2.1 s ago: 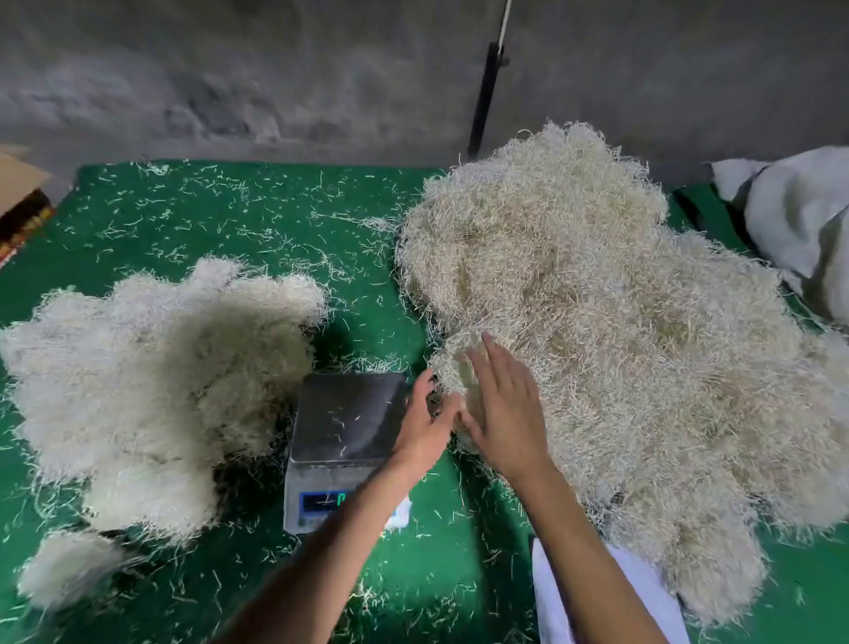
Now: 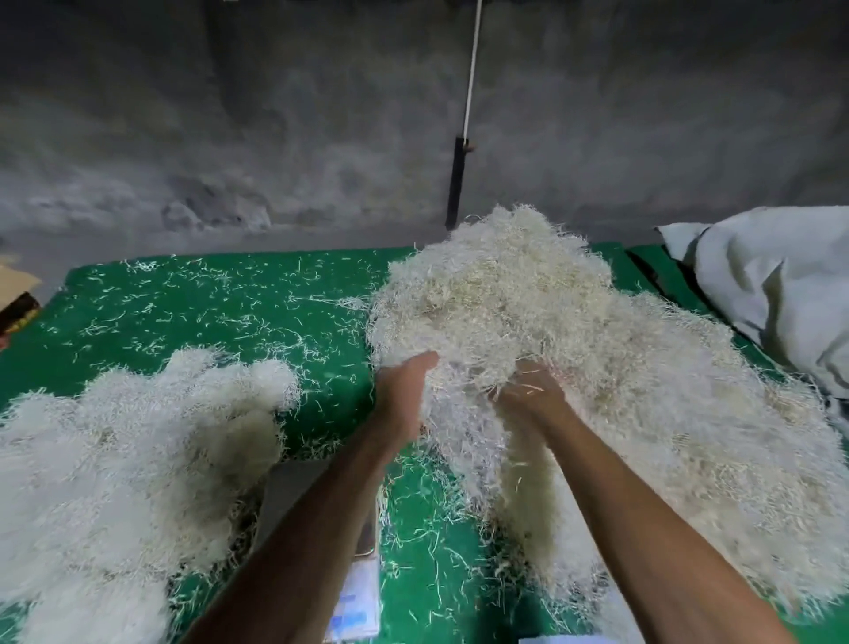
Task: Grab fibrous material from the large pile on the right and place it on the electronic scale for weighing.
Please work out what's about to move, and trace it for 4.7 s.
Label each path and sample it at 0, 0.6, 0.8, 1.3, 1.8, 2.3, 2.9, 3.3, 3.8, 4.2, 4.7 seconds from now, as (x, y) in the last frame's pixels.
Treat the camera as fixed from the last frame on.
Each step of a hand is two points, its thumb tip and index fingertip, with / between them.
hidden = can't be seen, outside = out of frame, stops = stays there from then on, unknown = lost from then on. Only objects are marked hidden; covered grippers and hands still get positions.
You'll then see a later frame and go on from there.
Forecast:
clump of pale shredded fibers: (458, 376) (333, 369) (297, 374) (228, 399) (241, 391) (279, 413) (309, 494) (304, 497) (304, 497) (304, 497) (314, 476)
left hand: (437, 359)/(424, 363) (316, 338)/(316, 350) (276, 343)/(260, 343) (181, 365)/(197, 373) (203, 354)/(229, 368) (229, 390)/(255, 398) (264, 495)/(262, 491) (222, 516)/(237, 530) (186, 545)/(196, 572) (214, 502)/(225, 507) (310, 450)/(275, 457)
right hand: (500, 392)/(505, 379) (367, 425)/(380, 360) (368, 417)/(375, 430) (445, 400)/(436, 410) (411, 362)/(421, 316) (289, 400)/(319, 375) (333, 482)/(361, 455) (358, 485)/(363, 477) (352, 500)/(360, 481) (340, 469)/(344, 465) (329, 450)/(321, 469)

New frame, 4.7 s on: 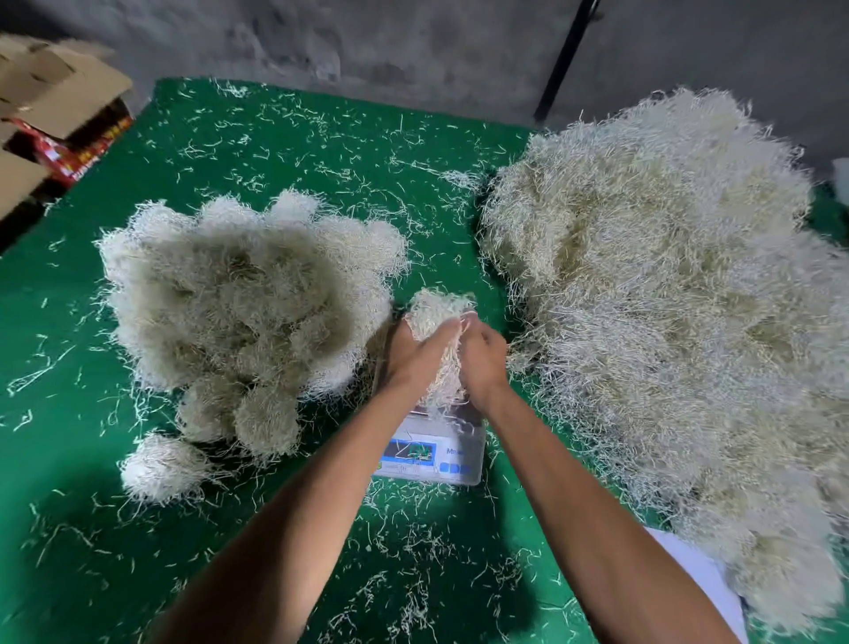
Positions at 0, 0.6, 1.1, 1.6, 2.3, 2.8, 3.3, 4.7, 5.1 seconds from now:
clump of pale shredded fibers: (440, 343) (435, 346) (458, 346) (430, 366) (424, 366) (424, 366) (435, 350) (472, 348) (432, 370)
left hand: (459, 317)/(406, 317) (445, 307)/(422, 325) (448, 339)/(416, 313) (408, 337)/(376, 357) (361, 345)/(355, 363) (381, 318)/(359, 350) (443, 333)/(417, 346) (471, 322)/(452, 322) (412, 361)/(390, 378)
right hand: (464, 321)/(451, 337) (695, 214)/(669, 250) (510, 292)/(516, 301) (468, 348)/(481, 347) (495, 352)/(485, 370) (480, 343)/(474, 370) (472, 327)/(452, 359) (484, 336)/(487, 331) (478, 358)/(471, 355)

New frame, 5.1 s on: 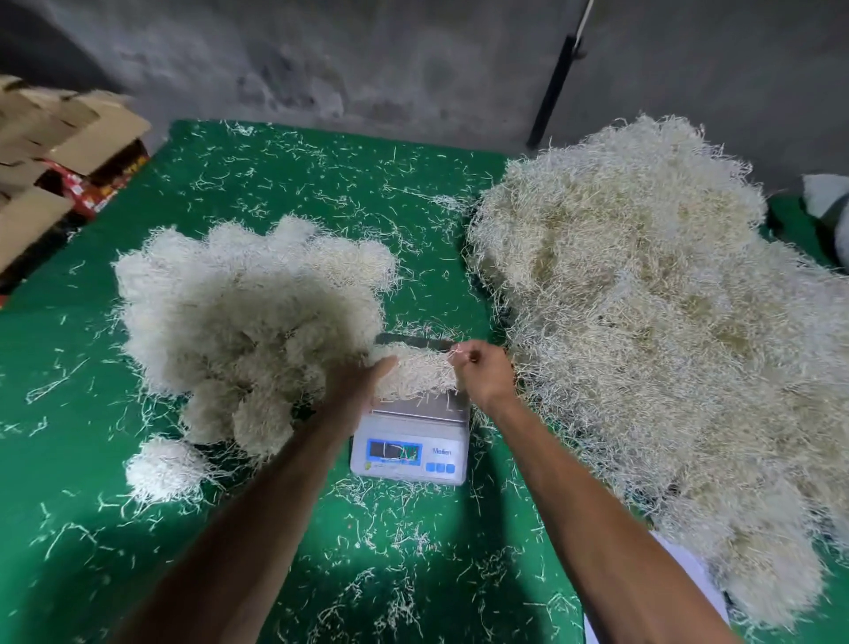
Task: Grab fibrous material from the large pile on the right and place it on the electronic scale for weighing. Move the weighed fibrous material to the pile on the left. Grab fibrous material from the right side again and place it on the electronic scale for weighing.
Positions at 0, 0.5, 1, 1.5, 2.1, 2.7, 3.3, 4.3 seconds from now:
clump of pale shredded fibers: (415, 372) (410, 382) (410, 382) (406, 372) (379, 341) (250, 330) hidden hidden
left hand: (397, 363)/(377, 381) (370, 350)/(360, 377) (350, 355)/(352, 371) (389, 357)/(390, 359) (375, 352)/(389, 350) (261, 343)/(320, 350) (362, 306)/(418, 318) (582, 318)/(551, 317)
right hand: (458, 360)/(452, 358) (475, 356)/(466, 352) (467, 377)/(471, 367) (417, 351)/(423, 351) (361, 312)/(366, 294) (251, 282)/(268, 331) (426, 280)/(422, 273) (546, 375)/(591, 329)

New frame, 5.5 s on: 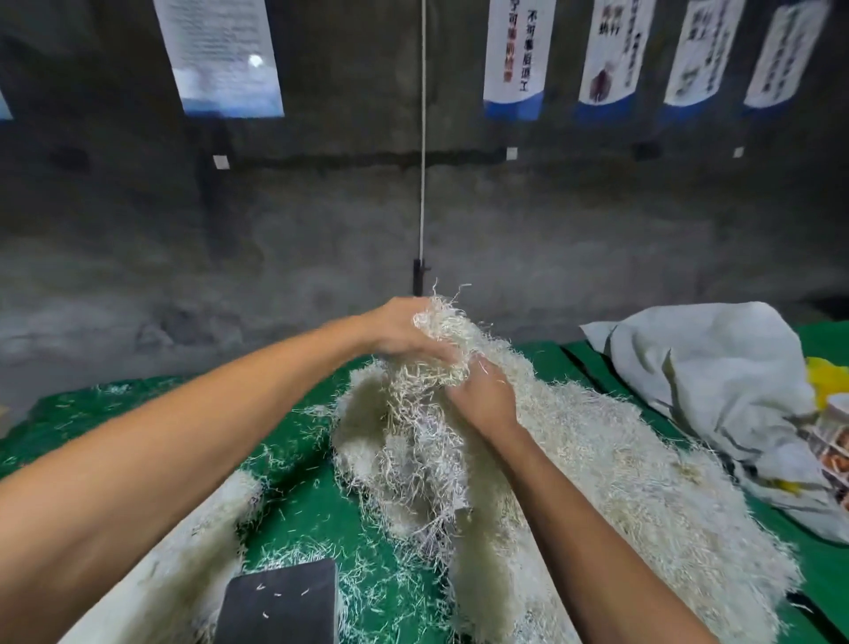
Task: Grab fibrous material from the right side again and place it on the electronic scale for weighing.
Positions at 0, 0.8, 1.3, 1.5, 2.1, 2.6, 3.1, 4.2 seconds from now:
clump of pale shredded fibers: (435, 352) (429, 303) (321, 297) (305, 310) (286, 430) (265, 611) stops
left hand: (462, 357)/(440, 337) (437, 284)/(413, 279) (299, 256)/(283, 272) (274, 268)/(270, 287) (275, 423)/(278, 424) (239, 605)/(206, 596) (224, 590)/(231, 570) (241, 577)/(225, 569)
right hand: (437, 382)/(461, 367) (419, 390)/(425, 381) (485, 463)/(488, 461) (478, 500)/(488, 489) (305, 433)/(318, 412) (310, 573)/(315, 567) outside/(401, 588) (306, 562)/(300, 584)

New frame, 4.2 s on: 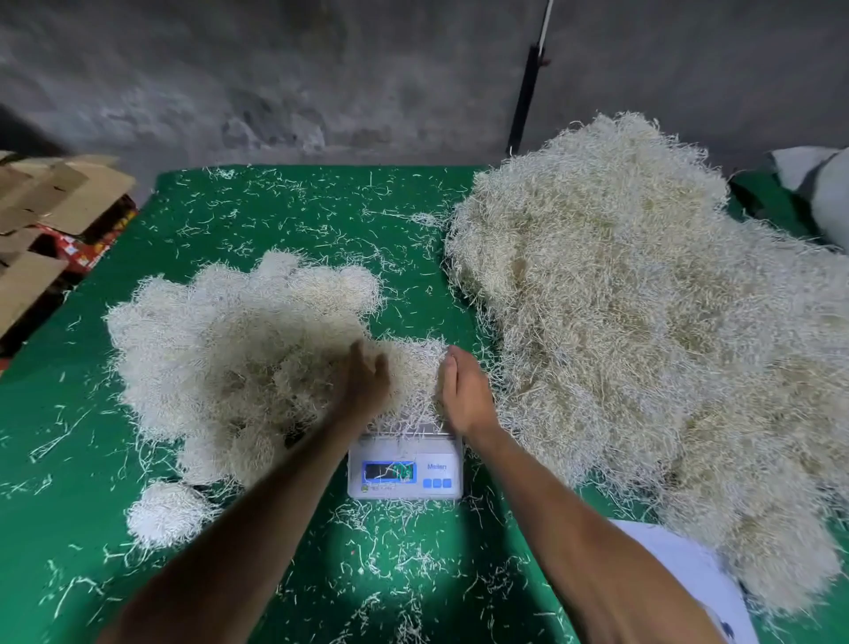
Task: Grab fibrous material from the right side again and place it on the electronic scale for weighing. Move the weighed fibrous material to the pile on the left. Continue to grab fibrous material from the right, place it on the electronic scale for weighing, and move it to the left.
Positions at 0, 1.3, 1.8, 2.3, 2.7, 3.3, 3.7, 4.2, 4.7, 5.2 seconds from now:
clump of pale shredded fibers: (410, 385) (342, 321) (255, 321) (223, 400) hidden hidden hidden hidden hidden hidden
clump of pale shredded fibers: hidden hidden hidden hidden hidden hidden (529, 411) (545, 315) (572, 207) (570, 205)
right hand: (449, 356)/(439, 372) (340, 269)/(340, 237) (267, 329)/(256, 305) (245, 369)/(234, 376) (279, 345)/(264, 345) (510, 431)/(512, 406) (525, 408)/(518, 403) (562, 346)/(590, 309) (604, 268)/(608, 272) (568, 242)/(590, 266)

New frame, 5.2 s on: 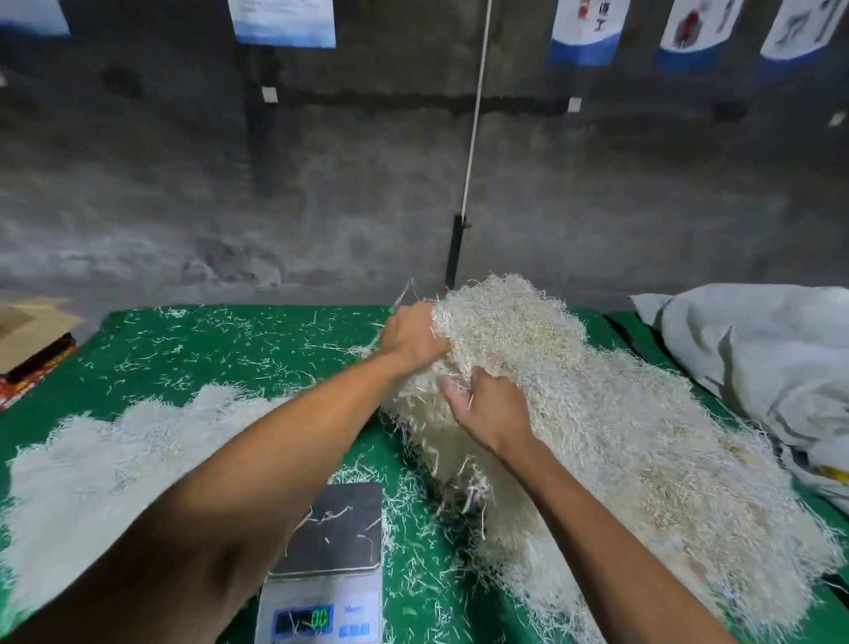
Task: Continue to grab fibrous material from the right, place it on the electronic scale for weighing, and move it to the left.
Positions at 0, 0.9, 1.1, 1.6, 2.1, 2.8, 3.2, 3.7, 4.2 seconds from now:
clump of pale shredded fibers: (448, 348) (364, 314) (359, 309) (308, 329) (340, 397) (326, 512) (334, 522) stops
left hand: (439, 349)/(434, 320) (362, 306)/(357, 314) (350, 302)/(343, 307) (299, 308)/(318, 327) (338, 386)/(347, 387) (291, 483)/(272, 497) (297, 494)/(269, 473) (323, 608)/(306, 584) (308, 632)/(295, 612)
right hand: (445, 377)/(468, 394) (518, 447)/(521, 439) (411, 418)/(433, 379) (459, 382)/(460, 398) (342, 382)/(354, 371) (367, 491)/(380, 519) (373, 497)/(379, 503) (359, 585)/(362, 586) (349, 603)/(345, 603)

